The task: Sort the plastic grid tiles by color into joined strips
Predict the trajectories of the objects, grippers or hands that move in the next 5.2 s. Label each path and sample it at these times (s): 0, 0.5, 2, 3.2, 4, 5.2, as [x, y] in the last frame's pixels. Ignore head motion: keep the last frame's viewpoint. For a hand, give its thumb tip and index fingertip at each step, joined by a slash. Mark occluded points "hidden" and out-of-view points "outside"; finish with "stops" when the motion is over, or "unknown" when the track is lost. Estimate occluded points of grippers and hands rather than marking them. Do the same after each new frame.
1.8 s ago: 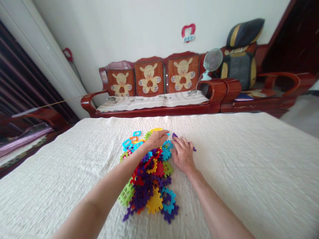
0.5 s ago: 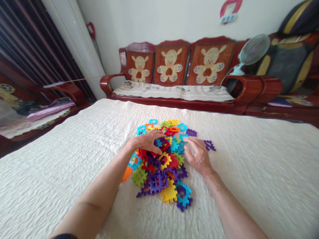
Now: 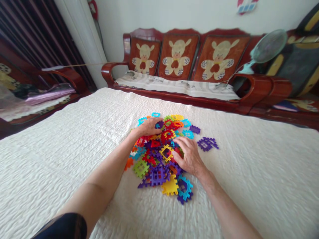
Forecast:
solid purple square tile: hidden hidden hidden [159, 123] [153, 132] [155, 151]
purple window grid tile: [159, 175] [159, 175] [159, 175] [159, 175] [159, 175] [161, 182]
yellow arch tile: [167, 153] [170, 155] [175, 156] stops
left hand: [160, 131]/[164, 121] [161, 132]/[164, 120] [160, 142]/[168, 128] [154, 121]/[161, 117] [148, 130]/[151, 126] [153, 151]/[155, 144]
right hand: [174, 151]/[173, 141] [176, 148]/[172, 142] [202, 138]/[196, 136] [190, 143]/[187, 139] [190, 143]/[187, 142] [151, 186]/[160, 161]

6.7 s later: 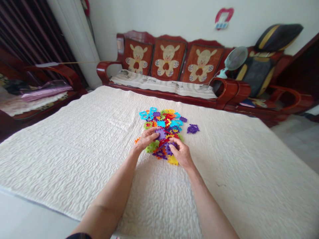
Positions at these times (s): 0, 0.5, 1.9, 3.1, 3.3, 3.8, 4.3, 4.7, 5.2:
solid purple square tile: [161, 134] [163, 142] [197, 138] hidden hidden hidden hidden hidden hidden
purple window grid tile: [171, 148] [168, 149] [194, 144] hidden hidden hidden hidden hidden hidden
solid yellow square tile: [173, 160] [173, 160] [173, 160] [173, 160] [173, 160] [173, 160] [173, 160] [172, 156] [160, 159]
light blue arch tile: [179, 157] [179, 157] [179, 157] [178, 149] [178, 149] [181, 154] [181, 154] [181, 154] [178, 152]
purple cutout tile: hidden hidden hidden hidden [164, 143] [171, 139] [175, 139] [194, 143] hidden
left hand: [160, 134]/[161, 130] [162, 142]/[166, 138] [166, 137]/[166, 133] [165, 149]/[166, 145] [165, 147]/[166, 146] [166, 141]/[169, 135] [168, 143]/[172, 134] [177, 161]/[180, 149] [166, 154]/[173, 147]
right hand: [171, 145]/[169, 140] [168, 149]/[166, 137] [198, 140]/[198, 136] [175, 142]/[177, 140] [180, 140]/[179, 139] [176, 141]/[175, 138] [180, 141]/[179, 137] [202, 139]/[207, 135] [180, 154]/[181, 157]

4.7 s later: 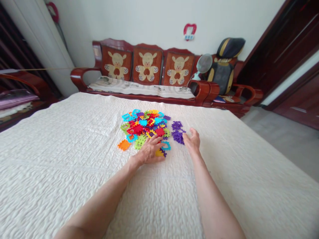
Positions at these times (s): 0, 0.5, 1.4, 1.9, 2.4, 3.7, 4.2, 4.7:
solid yellow square tile: [159, 153] [147, 159] [144, 160] stops
light blue arch tile: [166, 146] [162, 146] [151, 154] stops
yellow arch tile: [149, 133] [149, 133] [149, 133] [149, 133] [148, 138] [141, 129] stops
purple cutout tile: hidden [161, 154] [170, 149] hidden hidden hidden hidden hidden
solid purple square tile: hidden hidden hidden hidden hidden [160, 149] [180, 136] [196, 143]
left hand: [164, 158]/[166, 145] [153, 153]/[159, 145] [151, 150]/[157, 151] [155, 149]/[151, 153] [141, 144]/[148, 142] [137, 131]/[140, 128] [143, 133]/[146, 129] [153, 142]/[156, 141]
right hand: [185, 133]/[189, 128] [166, 150]/[167, 153] [172, 153]/[170, 148] [167, 139]/[165, 136] [154, 147]/[152, 143] [164, 146]/[159, 143] [187, 133]/[186, 130] [161, 141]/[160, 132]

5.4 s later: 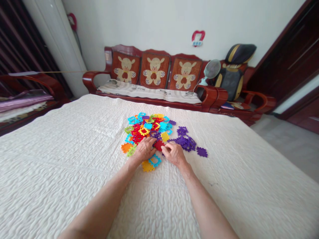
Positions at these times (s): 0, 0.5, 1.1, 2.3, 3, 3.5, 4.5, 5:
solid red square tile: [159, 145] [157, 141] [158, 139] [151, 139] hidden hidden hidden hidden
purple cutout tile: hidden [173, 143] [193, 138] hidden hidden hidden hidden hidden
purple window grid tile: hidden [168, 155] [168, 155] [166, 151] [187, 140] hidden hidden hidden
left hand: [155, 148]/[157, 141] [153, 145]/[156, 145] [154, 143]/[153, 145] [146, 136]/[149, 133] [151, 143]/[154, 138] [145, 144]/[151, 138] stops
right hand: [163, 147]/[165, 151] [178, 148]/[172, 141] [195, 138]/[196, 133] [163, 156]/[158, 145] [185, 140]/[185, 132] [159, 149]/[153, 141] [155, 144]/[154, 138] [163, 144]/[159, 135]

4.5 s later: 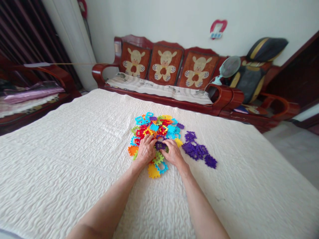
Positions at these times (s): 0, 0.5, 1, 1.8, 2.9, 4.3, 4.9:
purple frame tile: [160, 145] [164, 145] [162, 141] [177, 138] hidden hidden hidden
left hand: [152, 148]/[158, 141] [152, 147]/[158, 142] [152, 147]/[158, 142] [152, 148]/[157, 143] [150, 148]/[157, 141] [150, 148]/[158, 142] [137, 123]/[139, 120]
right hand: [162, 149]/[161, 142] [170, 150]/[167, 140] [170, 146]/[166, 143] [178, 141]/[176, 136] [164, 155]/[159, 147] [169, 142]/[171, 133] [169, 136]/[168, 134]

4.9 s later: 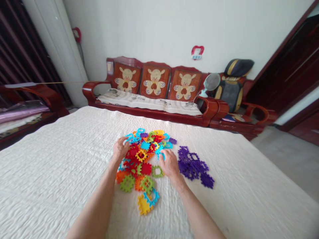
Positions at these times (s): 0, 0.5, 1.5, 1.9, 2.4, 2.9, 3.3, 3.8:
yellow arch tile: [142, 155] [142, 155] [142, 155] [142, 155] [142, 155] [141, 164] [142, 171] [142, 171]
solid purple square tile: [144, 135] [144, 135] [143, 134] [174, 139] hidden hidden hidden hidden
right hand: [161, 154]/[159, 151] [171, 143]/[171, 139] [142, 137]/[142, 131] [170, 141]/[172, 134] [165, 145]/[164, 138] [143, 160]/[141, 150] [152, 147]/[149, 147] [146, 142]/[144, 137]

